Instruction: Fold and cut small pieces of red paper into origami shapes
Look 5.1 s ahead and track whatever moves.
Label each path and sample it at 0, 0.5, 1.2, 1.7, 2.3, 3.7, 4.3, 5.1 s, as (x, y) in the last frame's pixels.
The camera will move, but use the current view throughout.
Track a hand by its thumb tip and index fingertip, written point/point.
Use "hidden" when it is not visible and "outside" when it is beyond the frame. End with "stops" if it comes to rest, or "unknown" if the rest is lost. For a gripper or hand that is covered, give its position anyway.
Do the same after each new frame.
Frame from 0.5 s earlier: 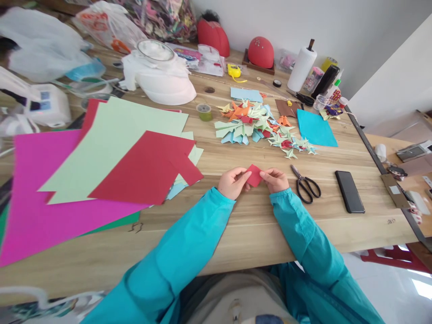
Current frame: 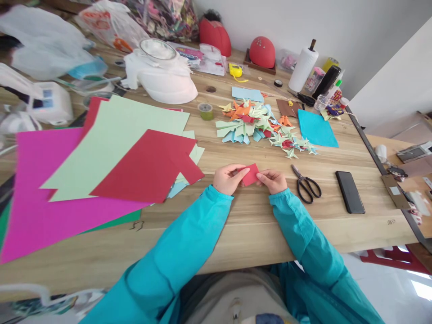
small red paper square: (250, 176) (249, 179) (253, 192) (259, 188) (257, 182) (247, 181) (249, 179) (252, 187)
left hand: (250, 169)/(248, 168) (250, 169)/(251, 171) (254, 183)/(256, 185) (250, 181)/(251, 184) (257, 176)/(256, 177) (250, 168)/(250, 176) (250, 168)/(248, 169) (257, 175)/(254, 178)
right hand: (258, 174)/(256, 175) (256, 178)/(256, 178) (254, 179)/(258, 189) (260, 172)/(263, 183) (263, 169)/(266, 180) (253, 181)/(253, 188) (260, 174)/(260, 180) (257, 178)/(258, 184)

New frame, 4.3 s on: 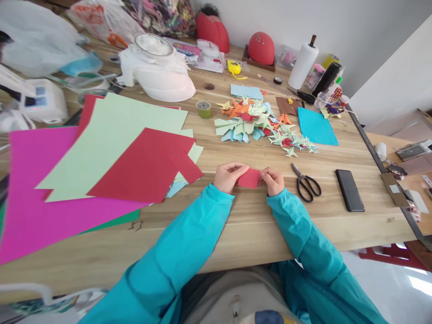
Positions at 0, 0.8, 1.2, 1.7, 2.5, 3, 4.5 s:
small red paper square: (249, 178) (252, 186) (245, 174) (251, 184) (250, 184) (251, 189) (257, 180)
left hand: (250, 167)/(247, 168) (257, 174)/(254, 177) (244, 162)/(243, 165) (256, 171)/(253, 173) (254, 171)/(252, 175) (256, 177)/(254, 184) (255, 176)/(254, 173)
right hand: (260, 173)/(259, 179) (256, 177)/(258, 183) (258, 182)/(258, 186) (254, 177)/(255, 182) (254, 176)/(256, 180) (255, 174)/(259, 182) (262, 171)/(260, 176)

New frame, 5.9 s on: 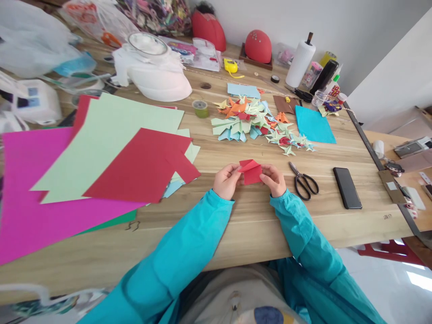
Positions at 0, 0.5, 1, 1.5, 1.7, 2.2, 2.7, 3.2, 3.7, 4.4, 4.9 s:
small red paper square: (251, 171) (263, 170) (261, 184) (248, 164) (249, 165) (249, 167) (249, 165) (251, 164) (252, 165) (251, 168) (253, 165)
left hand: (244, 167)/(244, 167) (251, 176)/(249, 172) (255, 183)/(251, 180) (248, 173)/(245, 163) (250, 175)/(246, 165) (251, 174)/(251, 169) (256, 180)/(254, 168) (253, 176)/(251, 174) (254, 176)/(243, 169) (255, 174)/(252, 172) (254, 177)/(255, 175)
right hand: (259, 175)/(258, 168) (271, 165)/(272, 166) (261, 173)/(259, 169) (255, 180)/(262, 157) (252, 186)/(248, 170) (251, 182)/(252, 176) (257, 174)/(258, 175) (254, 179)/(256, 174) (257, 175)/(261, 174) stops

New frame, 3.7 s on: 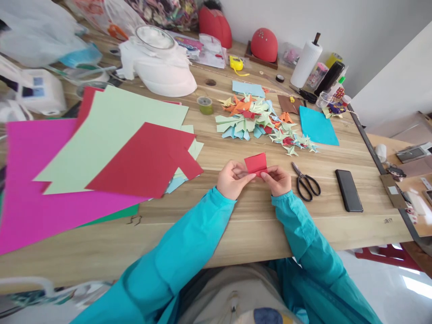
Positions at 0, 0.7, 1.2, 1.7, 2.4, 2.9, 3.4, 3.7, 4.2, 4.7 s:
left hand: (258, 175)/(247, 168) (258, 174)/(255, 171) (258, 176)/(259, 174) (257, 175)/(257, 173) (257, 176)/(255, 165) (258, 176)/(252, 161) (254, 171)/(254, 161) (257, 176)/(261, 172) (257, 178)/(256, 178) (261, 178)/(257, 184)

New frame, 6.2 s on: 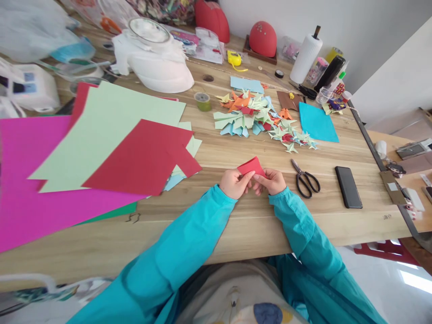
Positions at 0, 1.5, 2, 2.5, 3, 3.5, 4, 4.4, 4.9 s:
small red paper square: (251, 168) (248, 162) (244, 158) (254, 165) (247, 160) (244, 159) (242, 157) (245, 158) (256, 160)
left hand: (256, 171)/(250, 186) (251, 167)/(245, 175) (247, 164)/(242, 174) (256, 172)/(247, 180) (245, 161)/(241, 174) (246, 161)/(244, 171) (244, 159)/(240, 170) (248, 163)/(243, 174) (255, 169)/(251, 171)

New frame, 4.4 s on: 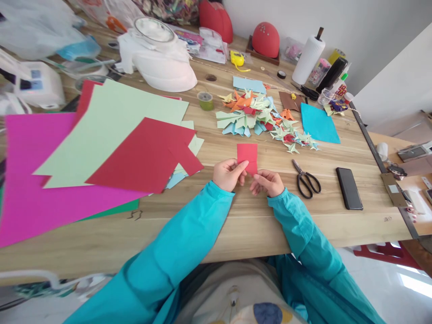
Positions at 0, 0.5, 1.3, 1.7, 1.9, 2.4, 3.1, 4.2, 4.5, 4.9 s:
small red paper square: (247, 157) (258, 159) (255, 161) (254, 161) (254, 161) (250, 158) (252, 164) (259, 162) stops
left hand: (250, 162)/(245, 173) (257, 168)/(252, 171) (253, 167)/(248, 174) (253, 166)/(248, 177) (254, 166)/(248, 177) (247, 159)/(245, 173) (249, 164)/(244, 151) (259, 172)/(253, 161) (259, 172)/(257, 160) (258, 172)/(258, 167)
right hand: (254, 176)/(252, 178) (257, 172)/(254, 175) (253, 176)/(253, 179) (253, 174)/(253, 179) (254, 174)/(253, 179) (252, 176)/(252, 178) (255, 181)/(251, 168) (259, 170)/(262, 167) (259, 170)/(262, 170) (260, 169)/(260, 171)

